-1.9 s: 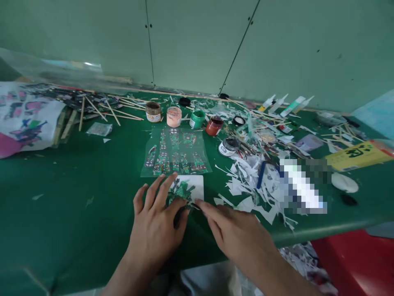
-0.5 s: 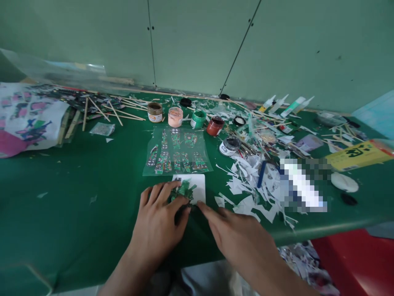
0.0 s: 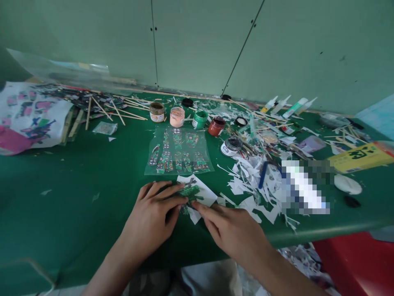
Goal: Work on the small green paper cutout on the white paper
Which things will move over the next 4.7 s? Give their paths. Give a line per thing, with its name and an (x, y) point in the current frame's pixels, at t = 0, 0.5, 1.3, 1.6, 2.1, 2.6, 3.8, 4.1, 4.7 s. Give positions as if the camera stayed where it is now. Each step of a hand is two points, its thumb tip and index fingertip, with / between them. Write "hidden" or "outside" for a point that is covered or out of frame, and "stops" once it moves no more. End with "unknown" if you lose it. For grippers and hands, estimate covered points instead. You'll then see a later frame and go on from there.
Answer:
red-handled craft knife: (193, 207) (192, 207) (203, 225) (200, 236) (193, 205) (193, 205) (197, 212) (205, 217) (201, 207)
right hand: (208, 215)/(192, 204) (207, 215)/(190, 203) (215, 234)/(199, 216) (205, 236)/(196, 222) (198, 207)/(200, 207) (197, 208)/(199, 209) (212, 219)/(205, 219) (217, 225)/(214, 227) (207, 212)/(206, 212)

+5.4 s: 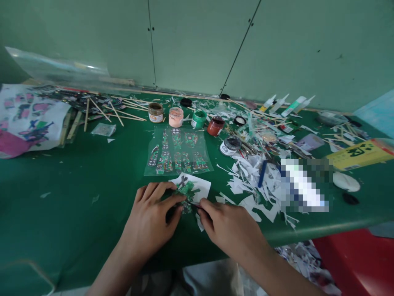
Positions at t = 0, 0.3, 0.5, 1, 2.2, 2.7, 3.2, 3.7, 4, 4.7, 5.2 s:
red-handled craft knife: (197, 207) (196, 206) (197, 208) (200, 199) (195, 208) (191, 208) (191, 208) (191, 207) (190, 207) (192, 211) (202, 200)
left hand: (176, 204)/(185, 199) (176, 204)/(184, 199) (175, 203)/(185, 199) (175, 204)/(185, 199) (173, 204)/(186, 202) (172, 204)/(187, 203) (172, 203)/(188, 203) (172, 203)/(188, 204) (171, 204)/(187, 204) (172, 205)/(184, 204) (168, 199)/(180, 195)
right hand: (204, 210)/(204, 213) (202, 211)/(204, 213) (207, 215)/(206, 216) (202, 202)/(204, 202) (202, 210)/(203, 211) (197, 209)/(199, 209) (196, 208)/(198, 209) (199, 210)/(200, 211) (204, 209)/(201, 212) (208, 219)/(200, 217) (209, 205)/(208, 203)

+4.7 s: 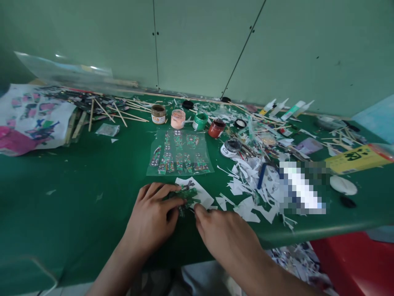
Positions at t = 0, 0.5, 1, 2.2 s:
white paper with green cutout figure: (193, 193) (188, 188) (189, 193) (182, 181)
red-handled craft knife: (193, 210) (203, 200) (217, 196) (228, 191)
left hand: (173, 204)/(185, 204) (170, 199)/(181, 195) (168, 200)/(181, 203) (171, 198)/(179, 194)
right hand: (208, 219)/(200, 217) (209, 205)/(208, 203) (227, 198)/(220, 192) (322, 186)/(318, 187)

